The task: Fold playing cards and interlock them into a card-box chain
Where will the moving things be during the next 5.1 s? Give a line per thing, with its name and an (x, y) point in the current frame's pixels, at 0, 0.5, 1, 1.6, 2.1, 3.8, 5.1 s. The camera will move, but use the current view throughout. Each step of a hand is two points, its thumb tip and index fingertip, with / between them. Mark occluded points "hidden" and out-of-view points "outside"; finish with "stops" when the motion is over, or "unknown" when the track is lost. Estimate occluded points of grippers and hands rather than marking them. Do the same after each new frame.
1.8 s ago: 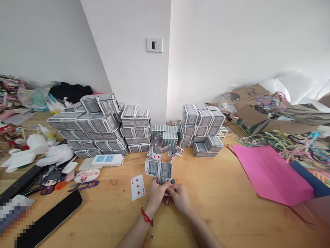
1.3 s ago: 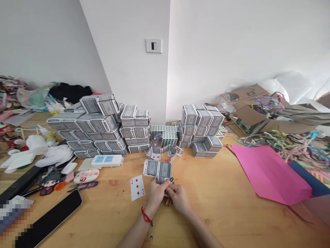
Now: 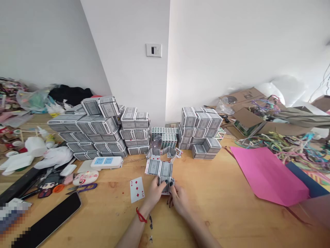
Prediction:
L-shaped playing-card lid panel: (162, 172) (163, 174) (166, 179) (172, 176) (172, 179) (171, 183) (175, 179)
left hand: (166, 182)/(167, 176) (165, 186)/(167, 176) (165, 193)/(171, 185) (159, 180)/(161, 169) (163, 184)/(164, 176) (162, 181)/(163, 170) (166, 182)/(164, 167)
right hand: (171, 183)/(168, 192) (185, 176)/(176, 177) (179, 179)/(175, 173) (179, 179)/(179, 176) (177, 177)/(177, 177) unknown

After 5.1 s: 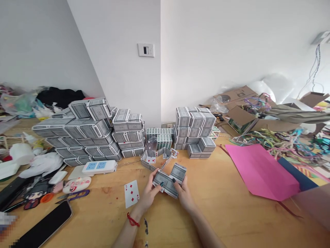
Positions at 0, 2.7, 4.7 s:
L-shaped playing-card lid panel: (170, 181) (163, 189) (163, 189)
left hand: (161, 184)/(159, 169) (153, 178)/(154, 170) (153, 178)/(154, 170)
right hand: (175, 180)/(177, 173) (211, 131)/(212, 132) unknown

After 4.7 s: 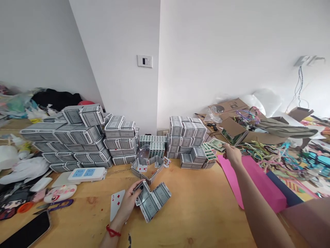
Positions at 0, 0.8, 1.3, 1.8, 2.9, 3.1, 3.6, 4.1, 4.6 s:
L-shaped playing-card lid panel: (153, 200) (154, 200) (148, 203) (146, 209) (145, 209) (147, 203) (163, 194) (174, 192) (177, 189)
left hand: (142, 189)/(145, 180) (142, 189)/(144, 181) (134, 189)/(139, 180) (131, 186)/(138, 186) (135, 190)/(141, 182) (132, 186)/(140, 180) (138, 189)/(146, 183) (146, 183)/(150, 173) (156, 189)/(153, 191)

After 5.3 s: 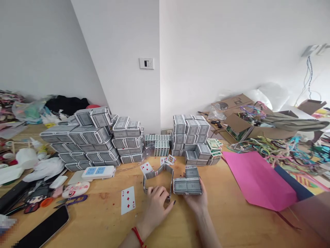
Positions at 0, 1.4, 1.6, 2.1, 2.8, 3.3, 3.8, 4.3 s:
L-shaped playing-card lid panel: (188, 184) (187, 183) (186, 183) (189, 180) (157, 182) (158, 183) stops
interlocked playing-card wall ring: (158, 183) (159, 183) (157, 183) (161, 185) (157, 194) (155, 196) stops
left hand: (171, 202)/(169, 202) (163, 166)/(164, 162) (150, 168)/(154, 170) (149, 177)/(153, 177) (139, 178)/(146, 176) (142, 179)/(147, 177) unknown
right hand: (197, 178)/(189, 172) (195, 178)/(189, 173) (195, 179)/(189, 173) (198, 175)/(191, 170) (157, 192)/(155, 178) (159, 195)/(155, 181) stops

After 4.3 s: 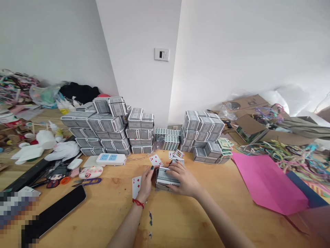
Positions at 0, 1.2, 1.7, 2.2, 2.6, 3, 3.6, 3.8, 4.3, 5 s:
left hand: (154, 170)/(158, 166) (155, 171)/(158, 168) (155, 171)/(157, 168) (155, 171)/(157, 167) (155, 170)/(158, 168) (157, 171)/(158, 168) (155, 182)/(160, 168) (155, 185)/(160, 167) (158, 178)/(161, 167) (158, 175)/(160, 167)
right hand: (169, 188)/(166, 174) (170, 188)/(163, 177) (170, 187)/(161, 176) (171, 186)/(161, 176) (170, 186)/(160, 176) (170, 185)/(160, 177) (170, 184)/(160, 177) (170, 184)/(160, 177) (170, 184)/(160, 177) (182, 171)/(181, 160)

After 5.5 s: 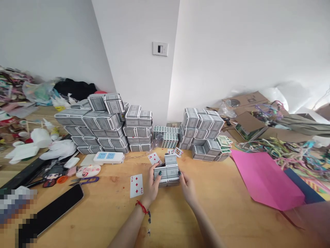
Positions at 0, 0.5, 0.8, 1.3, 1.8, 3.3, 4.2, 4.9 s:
L-shaped playing-card lid panel: (168, 170) (167, 171) (167, 170) (167, 170) (167, 170) (167, 166) stops
interlocked playing-card wall ring: (168, 182) (168, 183) (168, 181) (169, 181) (169, 181) (171, 179) (174, 171) (173, 171)
left hand: (159, 175)/(159, 165) (164, 181)/(165, 171) (164, 180)/(166, 172) (165, 182)/(166, 173) (165, 181)/(166, 174) (166, 179)/(162, 166) (166, 173)/(163, 160) (166, 176)/(162, 162)
right hand: (180, 174)/(175, 167) (177, 179)/(178, 166) (175, 180)/(173, 169) (176, 178)/(173, 169) (179, 177)/(180, 167) (189, 172)/(177, 167) (178, 170)/(173, 166) (178, 167)/(174, 164)

